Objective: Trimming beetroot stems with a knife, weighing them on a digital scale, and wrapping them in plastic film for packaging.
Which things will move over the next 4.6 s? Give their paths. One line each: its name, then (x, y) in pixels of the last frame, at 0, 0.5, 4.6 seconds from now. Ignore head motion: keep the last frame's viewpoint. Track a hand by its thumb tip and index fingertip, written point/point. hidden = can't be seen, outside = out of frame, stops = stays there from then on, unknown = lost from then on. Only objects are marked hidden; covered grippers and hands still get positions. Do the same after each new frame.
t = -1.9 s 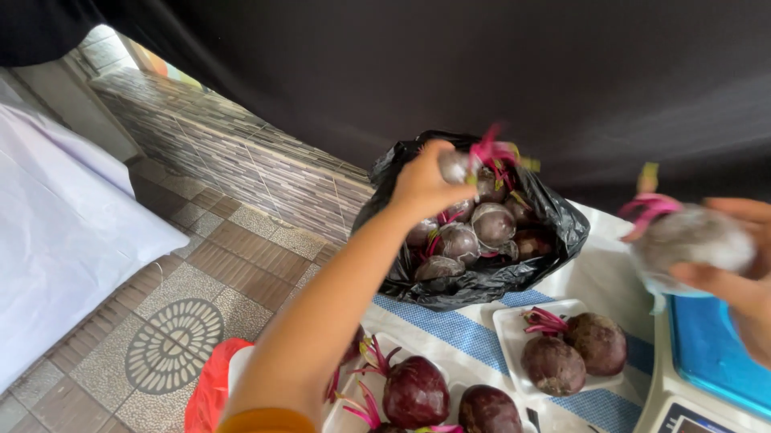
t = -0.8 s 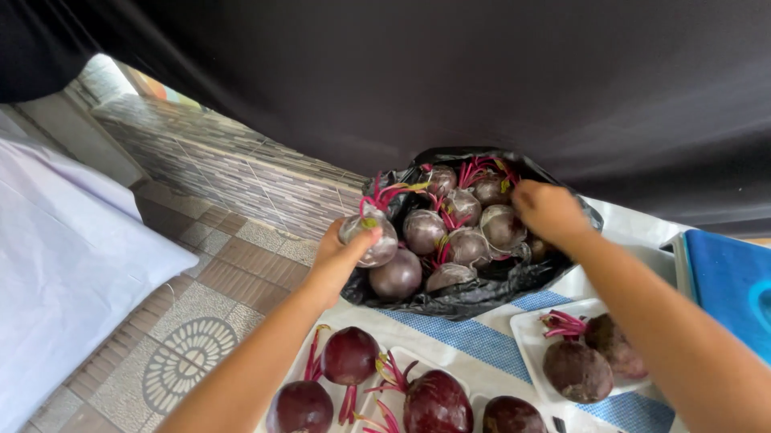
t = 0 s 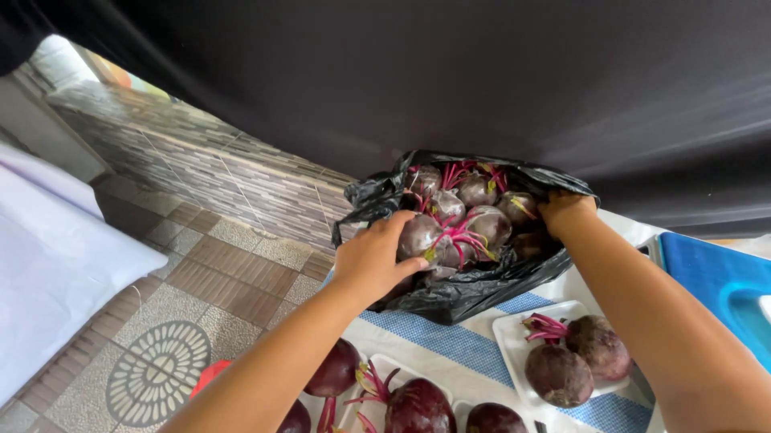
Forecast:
small film-wrapped beetroot: (420, 238) (425, 245) (467, 274)
beetroot with long leafy stems: hidden (538, 189) outside
piece of clear plastic film: hidden (538, 189) outside
left hand: (422, 265)/(410, 217) (420, 279)/(405, 227) outside/(245, 412)
right hand: (549, 211)/(540, 207) (547, 228)/(536, 165) unknown

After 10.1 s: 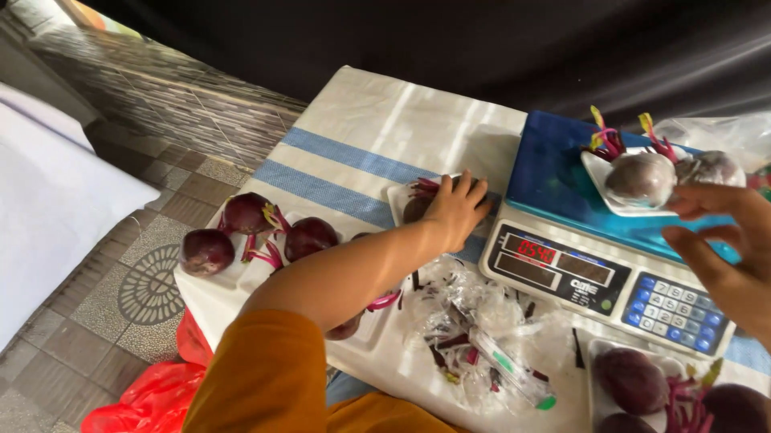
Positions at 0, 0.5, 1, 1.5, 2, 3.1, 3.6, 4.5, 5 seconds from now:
beetroot with long leafy stems: (640, 180) (640, 180) (634, 185) (609, 188) (479, 303) (470, 334) (483, 326) (486, 310) (452, 274)
white tray with two small beetroots: (428, 207) (376, 168) (333, 157) stops
piece of clear plastic film: (640, 180) (640, 180) (634, 185) (609, 188) (481, 306) (483, 334) (490, 326) (496, 316) (477, 297)
left hand: (463, 236)/(495, 195) (414, 184)/(420, 140) (386, 169)/(378, 110) (507, 210)/(504, 171) (461, 329)/(484, 271) (438, 294)/(502, 312) (485, 352)/(490, 296) (505, 342)/(486, 277) (451, 287)/(465, 261)
right hand: (669, 229)/(679, 189) (669, 206)/(682, 160) (642, 217)/(620, 161) (590, 224)/(624, 162) (515, 343)/(529, 288) (535, 316)/(530, 309) (547, 310)/(538, 316) (545, 342)/(533, 351) (485, 340)/(504, 342)

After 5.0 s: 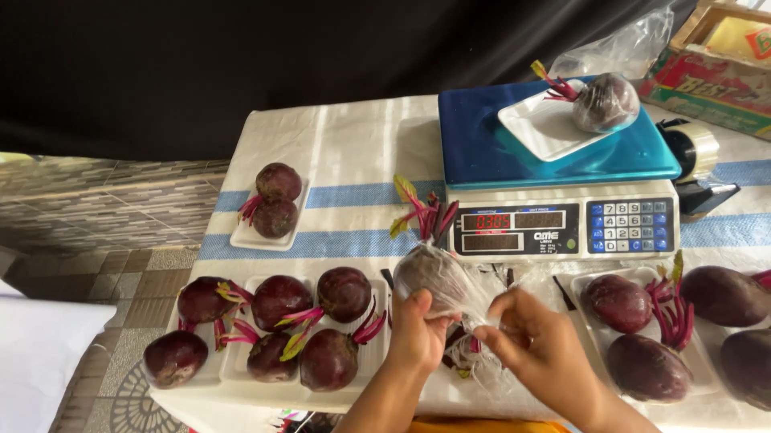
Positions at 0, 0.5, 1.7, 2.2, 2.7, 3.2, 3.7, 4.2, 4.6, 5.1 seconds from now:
beetroot with long leafy stems: (428, 278) (404, 259) (519, 258) (531, 289) (559, 287) (528, 290) (398, 327) (351, 361) (417, 320) (434, 302)
knife with green-tipped handle: (511, 342) (511, 342) (511, 342) (511, 342) (511, 342) (511, 342) (511, 342) (511, 342) (503, 340) (518, 314)
piece of clear plastic film: (458, 291) (429, 294) (512, 271) (403, 244) (465, 287) hidden hidden hidden hidden hidden
left hand: (431, 291)/(435, 259) (360, 271)/(425, 237) (481, 282)/(480, 286) (369, 232)/(368, 231) (481, 334)/(457, 240) (512, 331)/(478, 248) (381, 357)/(403, 296) (321, 394)/(345, 317) (400, 347)/(414, 283) (421, 329)/(426, 266)
right hand: (481, 330)/(498, 324) (498, 335)/(479, 313) (543, 286)/(528, 254) (556, 298)/(524, 265) (563, 297)/(577, 253) (516, 316)/(557, 240) (509, 406)/(500, 311) outside (524, 350)/(505, 327) (536, 341)/(523, 307)

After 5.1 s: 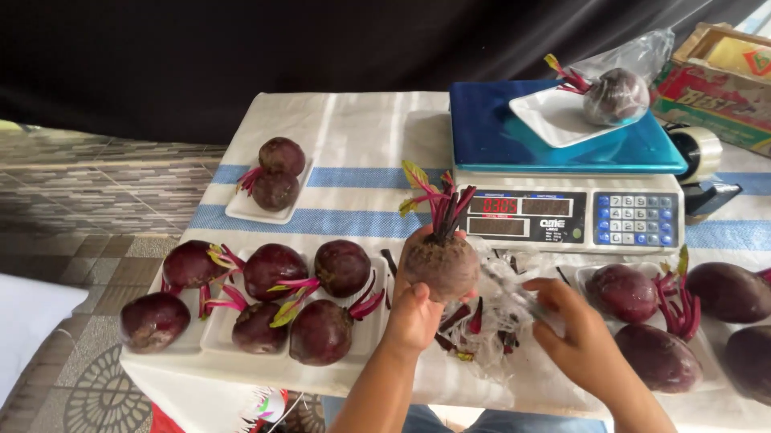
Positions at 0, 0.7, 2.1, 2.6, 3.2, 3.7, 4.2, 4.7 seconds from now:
beetroot with long leafy stems: (440, 267) (431, 271) (457, 284) (455, 291) (458, 290) (454, 289) (460, 279) (463, 287)
knife with green-tipped handle: (520, 297) (534, 249) (531, 295) (530, 297) (531, 296) (538, 296) (543, 300) (545, 300)
left hand: (426, 290)/(432, 233) (396, 259)/(442, 242) (465, 312)/(447, 253) (443, 304)/(457, 258) (450, 307)/(455, 258) (445, 302)/(451, 256) (485, 312)/(445, 248) (481, 318)/(458, 254)
right hand: (537, 326)/(526, 291) (540, 269)/(525, 243) (500, 294)/(483, 273) (489, 294)/(498, 294) (490, 292)/(495, 292) (487, 289)/(498, 286) (505, 294)/(497, 273) (501, 295)/(500, 293)

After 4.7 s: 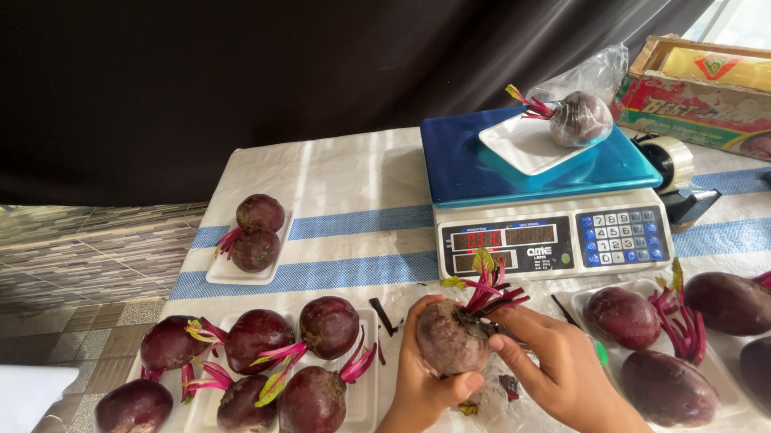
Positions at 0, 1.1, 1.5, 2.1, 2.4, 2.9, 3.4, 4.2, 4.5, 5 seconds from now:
beetroot with long leafy stems: (453, 338) (452, 334) (438, 325) (438, 333) (464, 339) (471, 367) (474, 379) (478, 389) (477, 393) (473, 388)
knife with green-tipped handle: (542, 339) (564, 339) (538, 330) (517, 350) (544, 374) (542, 366) (541, 376) (547, 379) stops
left hand: (476, 373)/(444, 300) (483, 362)/(437, 300) (464, 357)/(426, 291) (399, 317)/(482, 323) (417, 322)/(485, 326) (451, 372)/(485, 352) (476, 400)/(466, 341) (493, 425)/(465, 349) (512, 431)/(458, 351) (493, 421)/(461, 351)
right hand: (495, 341)/(494, 335) (492, 332)/(492, 308) (533, 331)/(507, 323) (532, 373)/(499, 326) (530, 375)/(502, 325) (530, 371)/(508, 336) (531, 384)/(508, 359) (526, 388)/(520, 382) (524, 384)/(510, 373) (520, 382)/(517, 376)

